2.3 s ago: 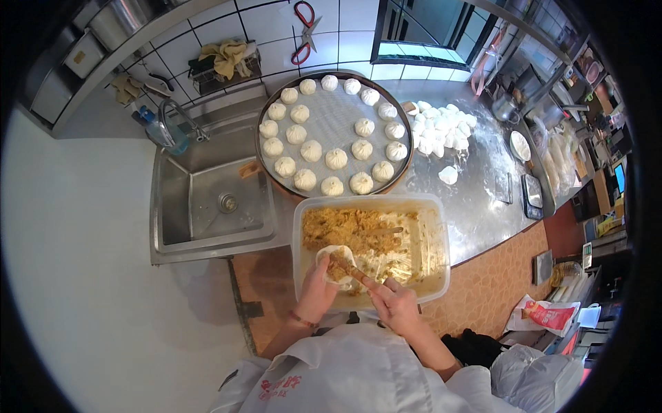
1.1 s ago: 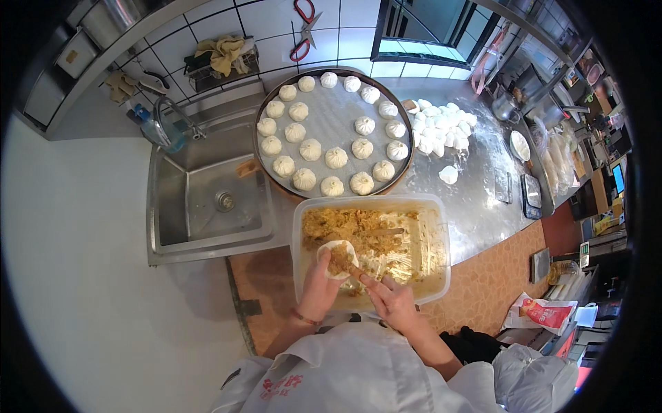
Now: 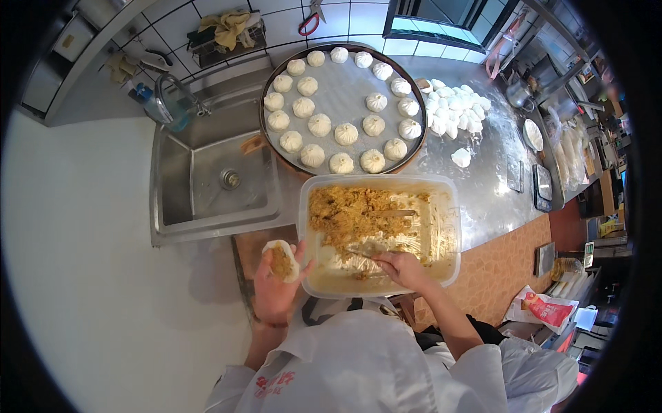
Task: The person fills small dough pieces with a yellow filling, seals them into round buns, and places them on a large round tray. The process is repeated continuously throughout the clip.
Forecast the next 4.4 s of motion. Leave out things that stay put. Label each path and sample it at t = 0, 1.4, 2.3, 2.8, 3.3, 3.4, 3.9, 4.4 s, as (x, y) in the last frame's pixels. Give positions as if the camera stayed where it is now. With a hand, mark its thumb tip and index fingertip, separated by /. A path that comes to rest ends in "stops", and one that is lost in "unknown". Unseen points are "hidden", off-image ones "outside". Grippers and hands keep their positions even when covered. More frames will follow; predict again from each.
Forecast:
white dough wrapper / filled bun: (280, 261) (331, 260) (340, 247) (324, 250) (331, 256) (332, 257) (342, 257) (344, 260)
wooden filling spatula: (364, 255) (362, 260) (366, 258) (391, 254) (366, 238) stops
left hand: (264, 253)/(281, 245) (323, 258)/(327, 245) (319, 233)/(341, 229) (322, 246)/(324, 233) (326, 254)/(330, 239) (331, 256)/(334, 241) (338, 255)/(345, 241) (345, 263)/(348, 246)
right hand: (380, 265)/(375, 259) (383, 272)/(375, 261) (385, 284)/(378, 268) (406, 266)/(401, 258) (374, 243)/(375, 234) (377, 242)/(378, 233) (359, 254)/(361, 258) (360, 260)/(363, 258)

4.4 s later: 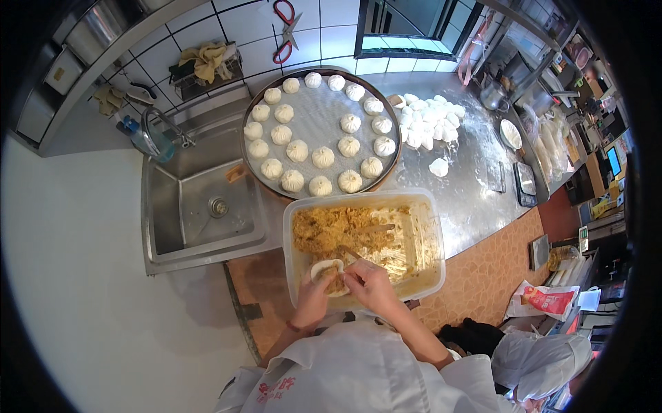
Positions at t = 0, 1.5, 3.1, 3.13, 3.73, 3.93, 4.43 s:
white dough wrapper / filled bun: (330, 277) (340, 278) (343, 256) (340, 256) (345, 265) stops
left hand: (332, 280)/(333, 264) (337, 271)/(343, 264) (335, 252)/(346, 237) (333, 251)/(343, 239) (347, 266)/(345, 247) (348, 265)/(348, 250) (351, 265)/(355, 256)
right hand: (344, 276)/(347, 273) (351, 272)/(356, 270) (360, 259)/(360, 259) (358, 260)/(357, 260) (361, 265)/(366, 265) (359, 269)/(365, 268) (363, 274)/(369, 271)

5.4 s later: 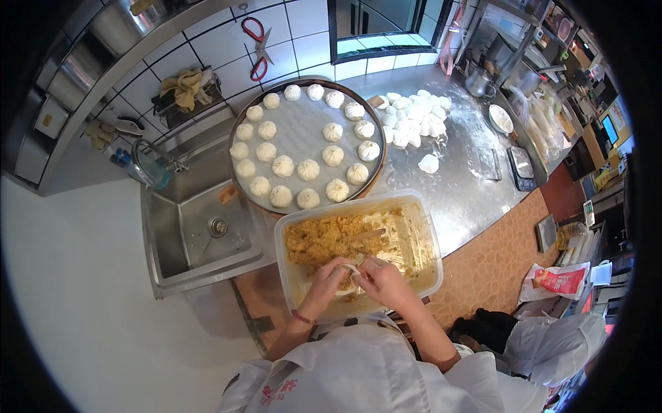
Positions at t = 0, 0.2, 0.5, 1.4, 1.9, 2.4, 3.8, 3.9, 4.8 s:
left hand: (343, 268)/(351, 266) (332, 262)/(344, 253) (341, 268)/(343, 253) (340, 265)/(347, 258) (345, 269)/(352, 262) (348, 269)/(354, 255) (355, 270)/(361, 258) (355, 270)/(360, 258) (353, 267)/(356, 256)

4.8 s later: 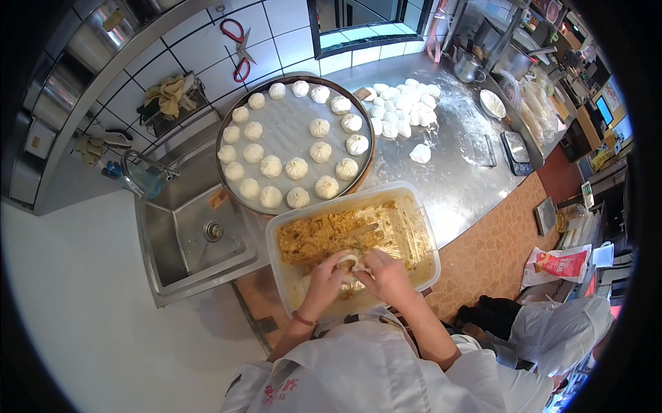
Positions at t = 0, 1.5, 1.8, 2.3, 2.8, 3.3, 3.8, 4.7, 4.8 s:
left hand: (347, 265)/(350, 253) (325, 249)/(351, 258) (327, 250)/(351, 260) (326, 257)/(348, 258) (332, 256)/(352, 258) (331, 251)/(354, 260) (324, 253)/(348, 264) (334, 254)/(350, 264) (333, 250)/(353, 266)
right hand: (361, 271)/(366, 267) (358, 277)/(363, 270) (359, 273)/(362, 266) (358, 274)/(362, 269) (358, 274)/(361, 270) (357, 275)/(359, 270) (353, 281)/(357, 277) stops

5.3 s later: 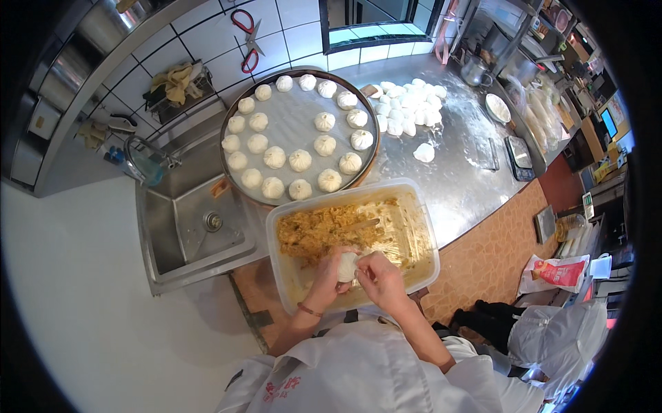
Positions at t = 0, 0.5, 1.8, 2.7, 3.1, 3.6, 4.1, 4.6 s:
white dough wrapper / filled bun: (348, 266) (346, 268) (350, 265) (353, 260) (344, 258) (332, 254) (348, 262) (375, 245)
left hand: (334, 249)/(356, 256) (325, 239)/(355, 251) (332, 237)/(355, 249) (334, 241)/(356, 243) (331, 245)/(348, 246) (310, 240)/(336, 237) (308, 234)/(340, 224) (337, 241)/(373, 220)
right hand: (359, 273)/(363, 268) (359, 272)/(362, 267) (359, 270)/(361, 264) (363, 262)/(366, 258) (357, 259)/(361, 255) (356, 260)/(365, 241) (342, 279)/(347, 239) (407, 203)/(389, 178)

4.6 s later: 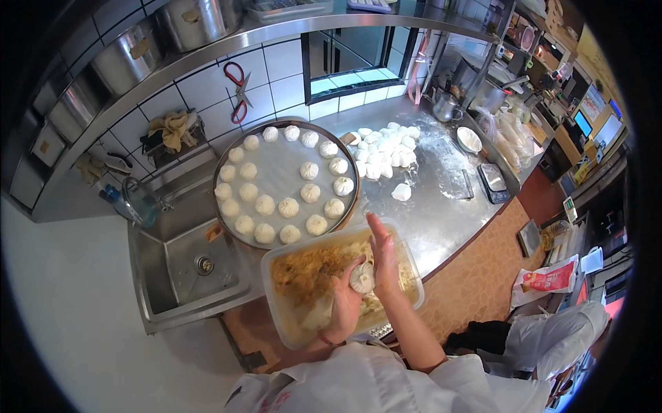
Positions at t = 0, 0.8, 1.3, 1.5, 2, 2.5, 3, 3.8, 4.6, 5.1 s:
white dough wrapper / filled bun: (362, 278) (361, 278) (346, 289) (329, 298) (336, 288) (344, 284) (341, 272) (299, 160) stops
left hand: (329, 277)/(359, 257) (325, 274)/(358, 262) (307, 275)/(332, 266) (299, 270)/(333, 261) (302, 279)/(334, 259) (317, 265)/(336, 249) (311, 257)/(316, 242) (278, 308)/(257, 299) (276, 305)/(263, 296) (276, 306)/(264, 297)
right hand: (388, 239)/(371, 219) (377, 268)/(371, 245) (344, 302)/(343, 269) (329, 312)/(321, 278) (351, 275)/(342, 249) (343, 299)/(338, 255) (342, 284)/(331, 260) (299, 169)/(296, 153) (300, 164)/(293, 146) (299, 166)/(297, 152)

